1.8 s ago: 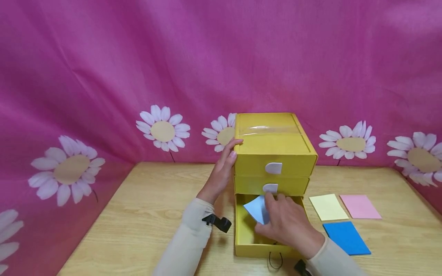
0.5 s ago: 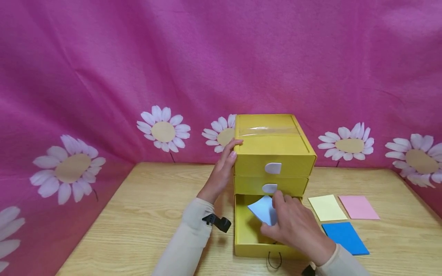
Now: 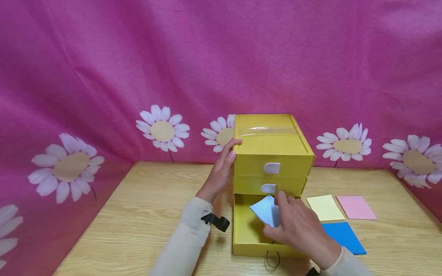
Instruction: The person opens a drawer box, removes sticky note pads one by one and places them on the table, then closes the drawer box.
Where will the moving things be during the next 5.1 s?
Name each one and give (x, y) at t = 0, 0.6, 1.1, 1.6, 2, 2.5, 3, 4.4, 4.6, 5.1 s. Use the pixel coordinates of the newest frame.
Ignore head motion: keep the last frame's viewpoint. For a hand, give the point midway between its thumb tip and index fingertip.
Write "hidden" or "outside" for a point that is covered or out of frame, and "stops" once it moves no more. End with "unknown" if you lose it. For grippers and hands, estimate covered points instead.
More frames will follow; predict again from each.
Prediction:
light blue sticky note pad: (266, 211) (272, 210) (278, 211) (288, 212) (295, 212) (304, 214) (314, 214) (335, 217) (339, 217) (347, 218)
right hand: (272, 211) (277, 209) (284, 211) (293, 212) (301, 214) (309, 215) (319, 216) (339, 219) (343, 222) (351, 224)

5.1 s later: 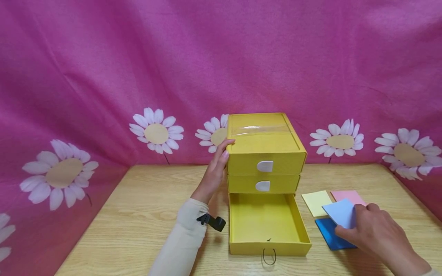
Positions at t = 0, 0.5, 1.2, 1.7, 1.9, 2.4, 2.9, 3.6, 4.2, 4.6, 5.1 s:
light blue sticky note pad: (341, 213) (348, 215) (356, 219) (363, 221) (366, 222) stops
right hand: (344, 218) (350, 223) (358, 228) (366, 232) (368, 234) (372, 236) (371, 236) (369, 234) stops

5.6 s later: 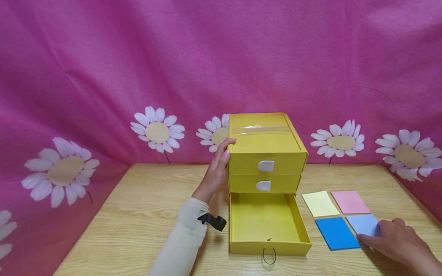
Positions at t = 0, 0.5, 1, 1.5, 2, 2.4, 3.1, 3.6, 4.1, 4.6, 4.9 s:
right hand: (368, 235) (368, 235) (367, 236) (364, 227) (346, 218) (332, 213) (311, 210) (292, 211) (286, 217) (282, 225) (280, 235)

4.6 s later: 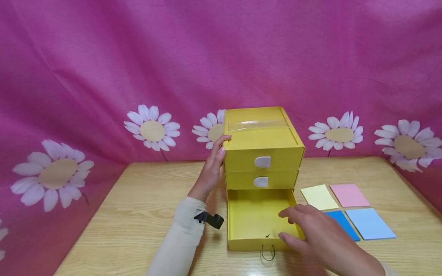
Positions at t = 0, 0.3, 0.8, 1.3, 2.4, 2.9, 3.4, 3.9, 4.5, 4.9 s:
yellow drawer with black loop handle: (266, 222) (266, 222) (266, 222) (266, 222) (266, 222) (266, 222) (265, 220) (264, 217) (264, 213) (264, 212)
right hand: (279, 222) (277, 232) (271, 248) (270, 264) (267, 265) (266, 254) (264, 250) (263, 242) (265, 233) (265, 228)

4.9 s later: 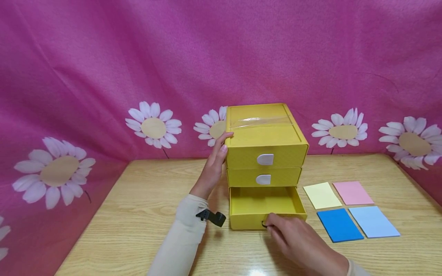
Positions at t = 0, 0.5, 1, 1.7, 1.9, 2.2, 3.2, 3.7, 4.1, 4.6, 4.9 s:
yellow drawer with black loop handle: (267, 210) (266, 208) (265, 205) (264, 200) (263, 199) (263, 198) stops
right hand: (267, 226) (266, 220) (265, 216) (264, 208) (264, 205) stops

